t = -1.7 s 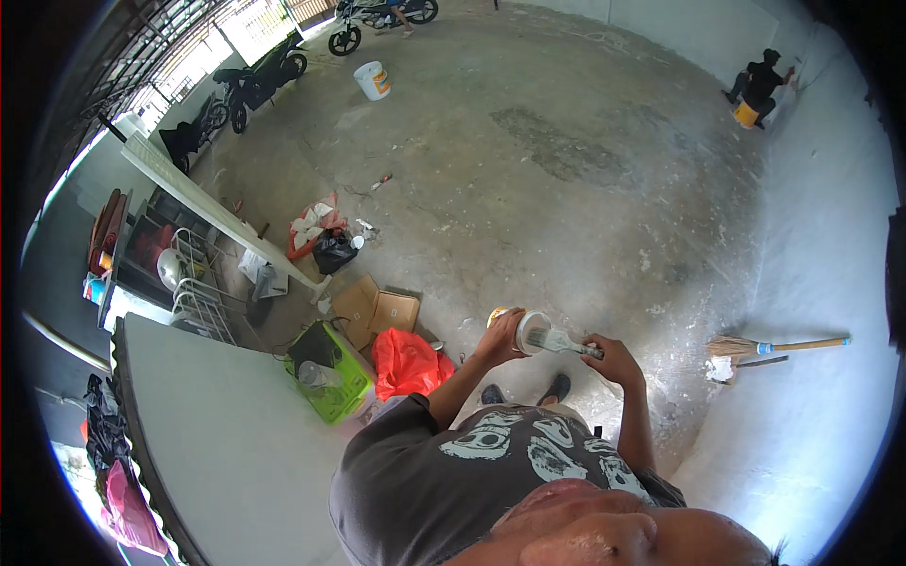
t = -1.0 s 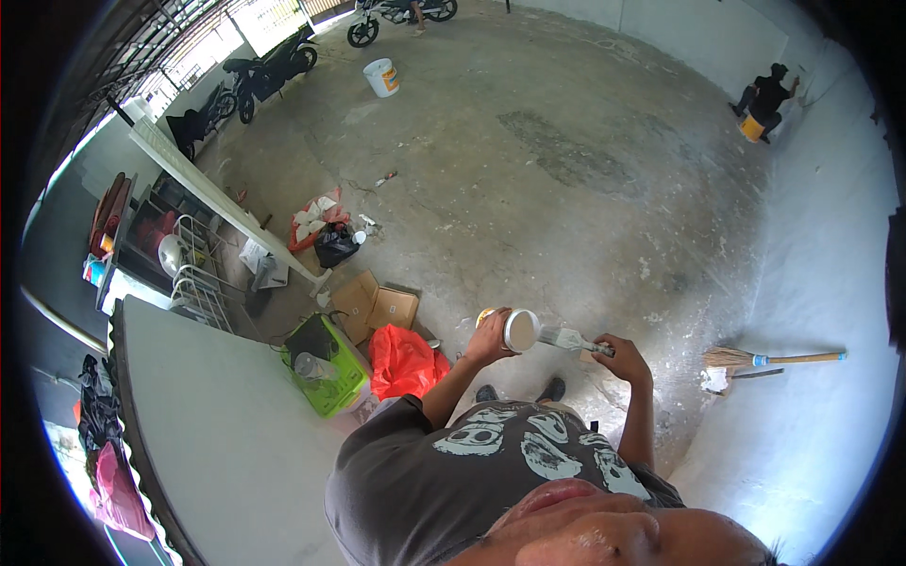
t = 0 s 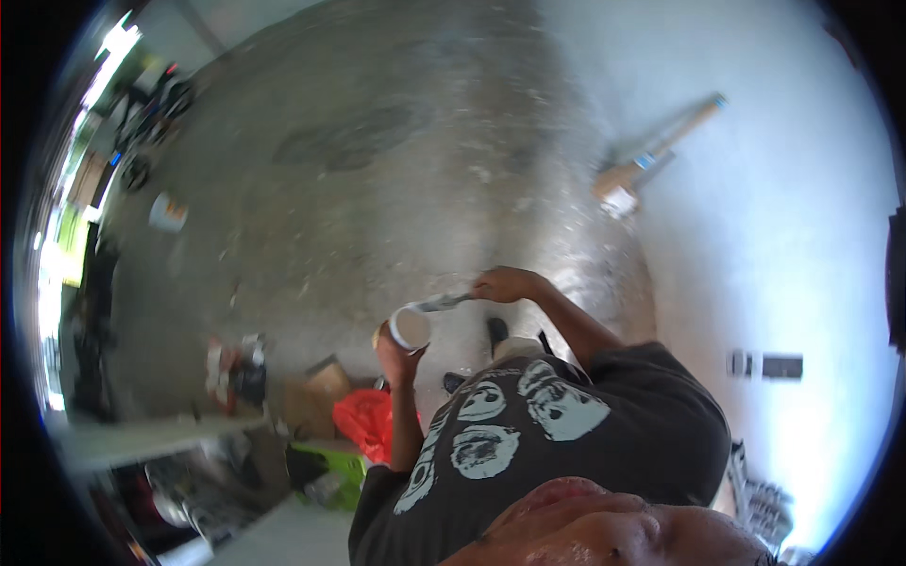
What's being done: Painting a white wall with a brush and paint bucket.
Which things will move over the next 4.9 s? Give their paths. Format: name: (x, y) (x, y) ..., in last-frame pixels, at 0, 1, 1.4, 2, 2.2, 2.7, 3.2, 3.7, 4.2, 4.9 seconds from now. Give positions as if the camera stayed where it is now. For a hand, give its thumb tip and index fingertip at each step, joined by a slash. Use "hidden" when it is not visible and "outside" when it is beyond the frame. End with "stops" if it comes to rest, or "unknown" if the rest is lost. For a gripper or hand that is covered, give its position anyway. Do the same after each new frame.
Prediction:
small white paint tub: (406, 330) (484, 175) (549, 121) (631, 138) (658, 148) (691, 152) (703, 155) (699, 173) (688, 169) (684, 169)
white paintbrush: (446, 301) (609, 139) (646, 208) (798, 214) (753, 243) (780, 228) (752, 250) (748, 271) (732, 270) (732, 272)
left hand: (431, 346)/(398, 318) (496, 194)/(473, 161) (550, 140)/(542, 105) (635, 158)/(628, 125) (659, 166)/(652, 132) (690, 168)/(689, 137) (702, 172)/(701, 140) (704, 192)/(694, 155) (693, 190)/(679, 153) unknown
right hand: (472, 295)/(476, 292) (622, 161)/(618, 162) (643, 216)/(644, 226) (786, 216)/(787, 224) (746, 241)/(746, 249) (771, 228)/(769, 234) (747, 246)/(741, 253) (741, 270)/(738, 277) (736, 250)/(732, 259) (718, 255)/(714, 266)

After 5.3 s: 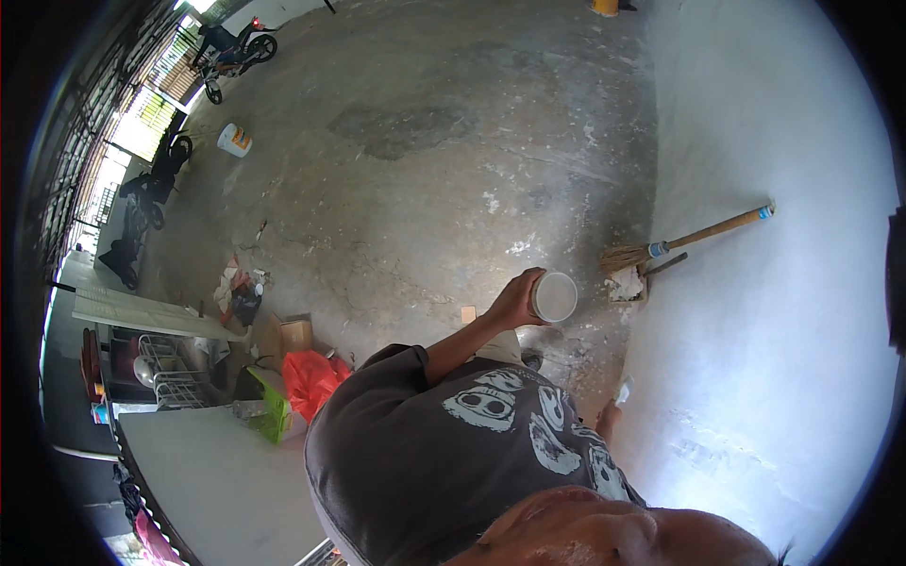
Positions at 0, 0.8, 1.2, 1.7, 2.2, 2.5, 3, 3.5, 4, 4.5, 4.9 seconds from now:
small white paint tub: (552, 297) (461, 215) (398, 155) (384, 115) (418, 47) (423, 25) (420, 2) outside outside outside outside
white paintbrush: (623, 393) (584, 320) (547, 198) (520, 126) (464, 31) (442, 12) outside outside outside outside outside
left hand: (550, 326)/(545, 271) (467, 237)/(449, 198) (408, 170)/(389, 145) (395, 124)/(373, 110) (427, 54)/(406, 45) (433, 29)/(413, 22) (428, 6)/outside outside outside outside outside
right hand: (612, 396)/(604, 406) (577, 327)/(583, 338) (546, 214)/(553, 224) (520, 137)/(527, 144) (476, 31)/(485, 35) (456, 7)/(462, 9) outside outside outside outside outside

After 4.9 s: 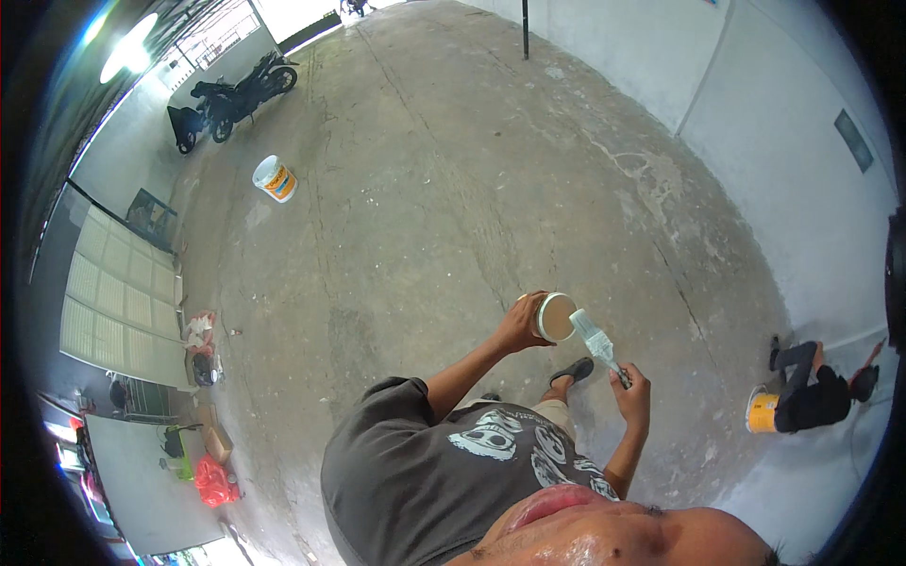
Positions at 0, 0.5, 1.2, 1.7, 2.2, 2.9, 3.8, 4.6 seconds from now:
small white paint tub: (553, 317) (621, 241) (654, 160) (679, 130) (692, 112) (706, 91) (724, 74) (715, 64)
white paintbrush: (599, 345) (665, 242) (693, 177) (718, 147) (736, 111) (745, 106) (769, 83) (770, 76)
left hand: (553, 345)/(551, 296) (626, 268)/(611, 228) (660, 178)/(647, 147) (684, 145)/(673, 119) (699, 125)/(684, 103) (710, 99)/(699, 82) (730, 83)/(718, 68) (720, 72)/(710, 58)
right hand: (614, 373)/(619, 373) (685, 262)/(687, 258) (711, 188)/(713, 189) (732, 157)/(733, 163) (747, 119)/(748, 125) (754, 112)/(756, 117) (770, 88)/(770, 92) (767, 78)/(766, 81)

